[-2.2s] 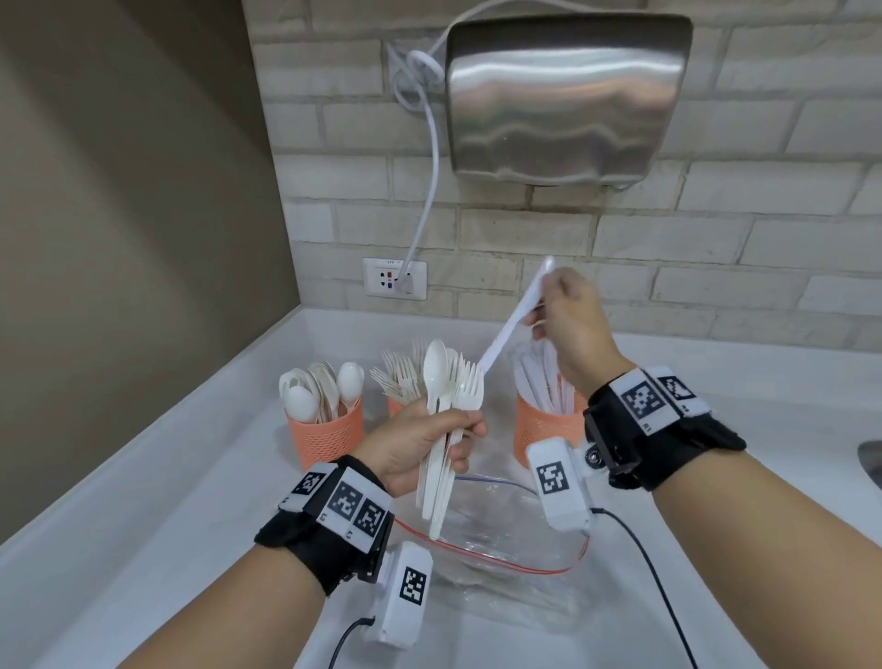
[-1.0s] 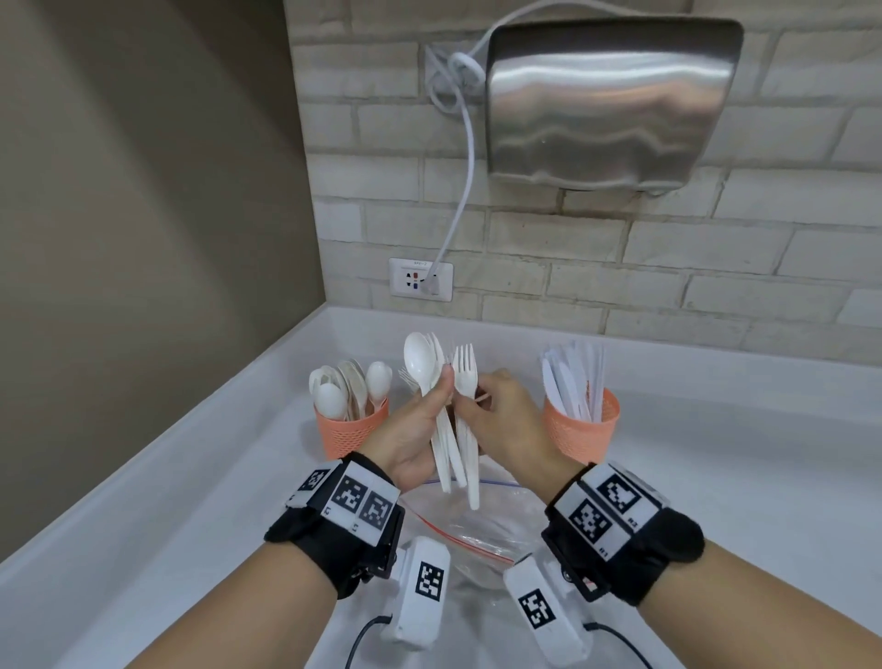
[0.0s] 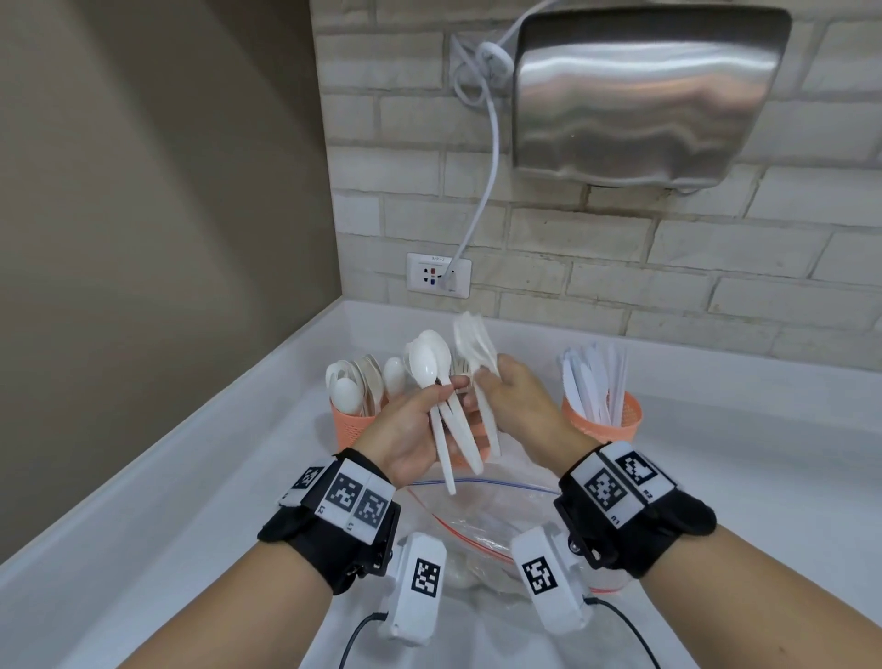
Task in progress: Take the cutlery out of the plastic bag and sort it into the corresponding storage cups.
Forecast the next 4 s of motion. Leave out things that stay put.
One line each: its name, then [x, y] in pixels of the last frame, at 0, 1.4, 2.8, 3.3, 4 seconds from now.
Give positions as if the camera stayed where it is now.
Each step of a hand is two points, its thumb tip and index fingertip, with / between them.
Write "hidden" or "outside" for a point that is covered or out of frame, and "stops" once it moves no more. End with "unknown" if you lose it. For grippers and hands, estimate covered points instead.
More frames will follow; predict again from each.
clear plastic zip bag: [487, 530] [487, 530] [491, 552] [506, 566] [490, 562]
small bunch of white spoons and forks: [444, 404] [383, 334] hidden hidden hidden
large bunch of mixed white cutlery: [512, 592] [512, 592] [512, 592] [512, 592] [479, 547]
left hand: [455, 385]/[476, 386] [398, 343]/[398, 340] [451, 503]/[429, 512] [451, 526]/[459, 460] [434, 514]/[438, 471]
right hand: [477, 366]/[468, 378] [368, 308]/[377, 259] [504, 566]/[493, 519] [504, 542]/[527, 530] [507, 601]/[498, 568]

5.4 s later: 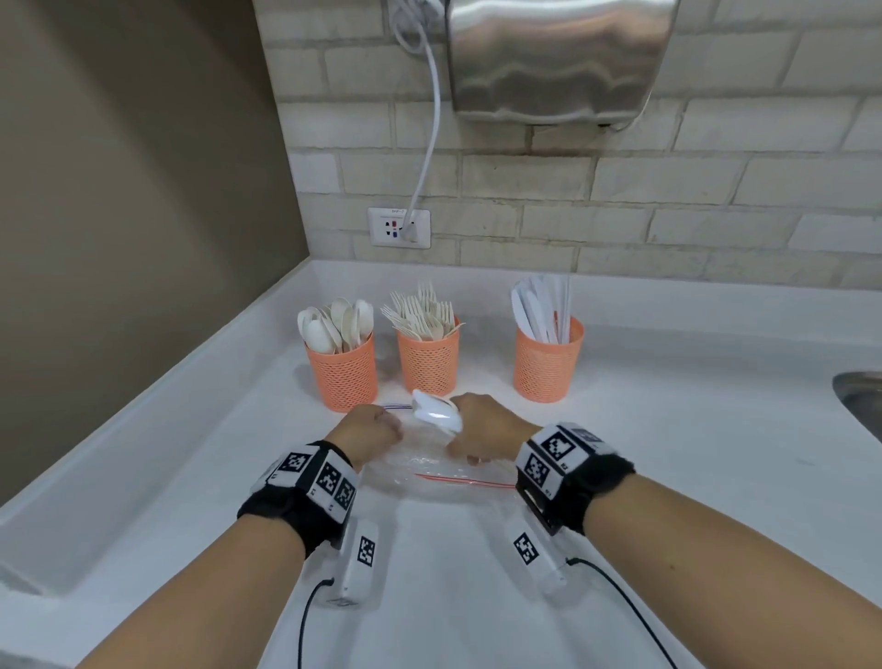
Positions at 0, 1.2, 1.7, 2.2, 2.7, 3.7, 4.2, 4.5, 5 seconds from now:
clear plastic zip bag: [438, 465] [447, 435] [461, 446] [450, 427] [344, 433] stops
large bunch of mixed white cutlery: [441, 418] [479, 392] [473, 383] [520, 357] [528, 367] [459, 368] [449, 361] [454, 359] [458, 365]
bunch of white plastic knives: hidden hidden hidden hidden hidden [483, 361] [483, 355] [500, 341] [503, 348]
left hand: [397, 436]/[394, 434] [411, 367]/[410, 359] [437, 393]/[438, 399] [403, 403]/[400, 420] [422, 377]/[400, 371] [487, 368]/[499, 360] [480, 366]/[487, 356] [483, 362]/[487, 360] [485, 373]/[493, 371]
right hand: [451, 448]/[445, 422] [457, 438]/[441, 394] [446, 426]/[433, 385] [489, 339]/[494, 345] [507, 339]/[518, 334] [464, 340]/[470, 352] [490, 336]/[474, 349] [497, 308]/[495, 308] [532, 270]/[539, 266]

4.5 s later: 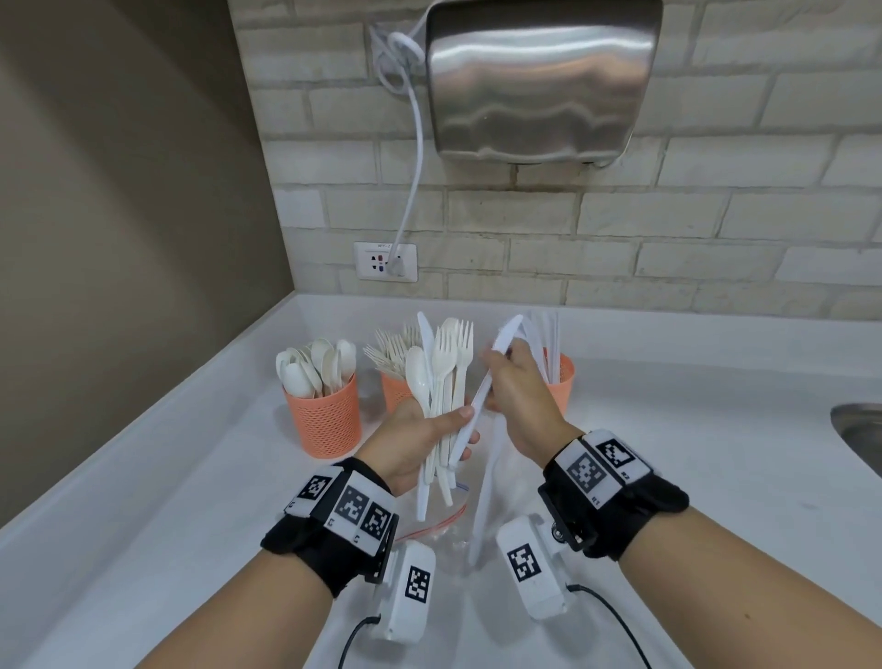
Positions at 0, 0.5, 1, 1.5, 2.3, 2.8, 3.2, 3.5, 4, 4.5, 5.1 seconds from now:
large bunch of mixed white cutlery: [438, 407] [443, 413] [431, 403] [437, 394] [429, 396] [433, 394] [434, 387] [443, 388] [438, 386] [424, 391] [409, 372]
bunch of white plastic knives: [487, 386] [491, 392] [502, 356] [458, 316] [461, 318] [473, 297] [580, 283] [573, 291] hidden hidden hidden
white plastic forks: hidden hidden hidden hidden hidden hidden hidden hidden hidden [457, 315] [455, 349]
left hand: [470, 409]/[474, 407] [471, 421]/[480, 419] [462, 410]/[466, 401] [465, 410]/[449, 381] [450, 408]/[437, 382] [448, 403]/[432, 384] [455, 392]/[448, 384] [461, 379]/[465, 376] [453, 366]/[462, 369] [453, 375]/[454, 363] [432, 368]/[436, 366]
right hand: [483, 351]/[481, 351] [519, 311]/[526, 306] [510, 315]/[491, 334] [436, 328]/[437, 333] [424, 336]/[440, 353] [470, 289]/[469, 310] [600, 247]/[599, 235] [557, 284]/[556, 279] [505, 297]/[504, 286] [440, 324]/[446, 340] [464, 321]/[448, 330]

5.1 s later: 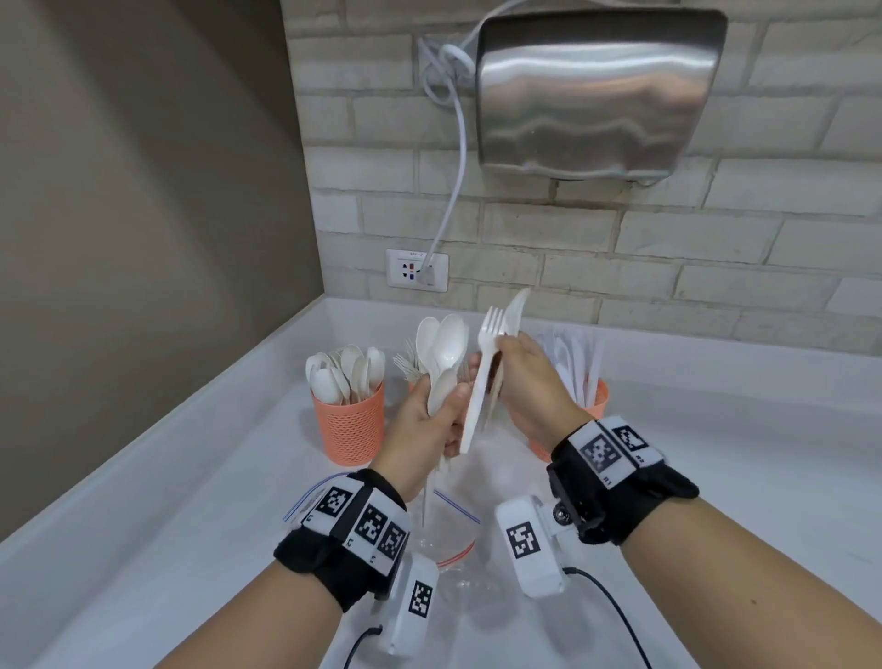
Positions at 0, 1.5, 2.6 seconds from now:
large bunch of mixed white cutlery: [441, 386] [387, 377] [341, 368]
left hand: [465, 384]/[468, 381] [424, 424]/[420, 423] [369, 393]/[340, 327]
right hand: [500, 336]/[483, 345] [361, 355]/[368, 337] [347, 330]/[331, 315]

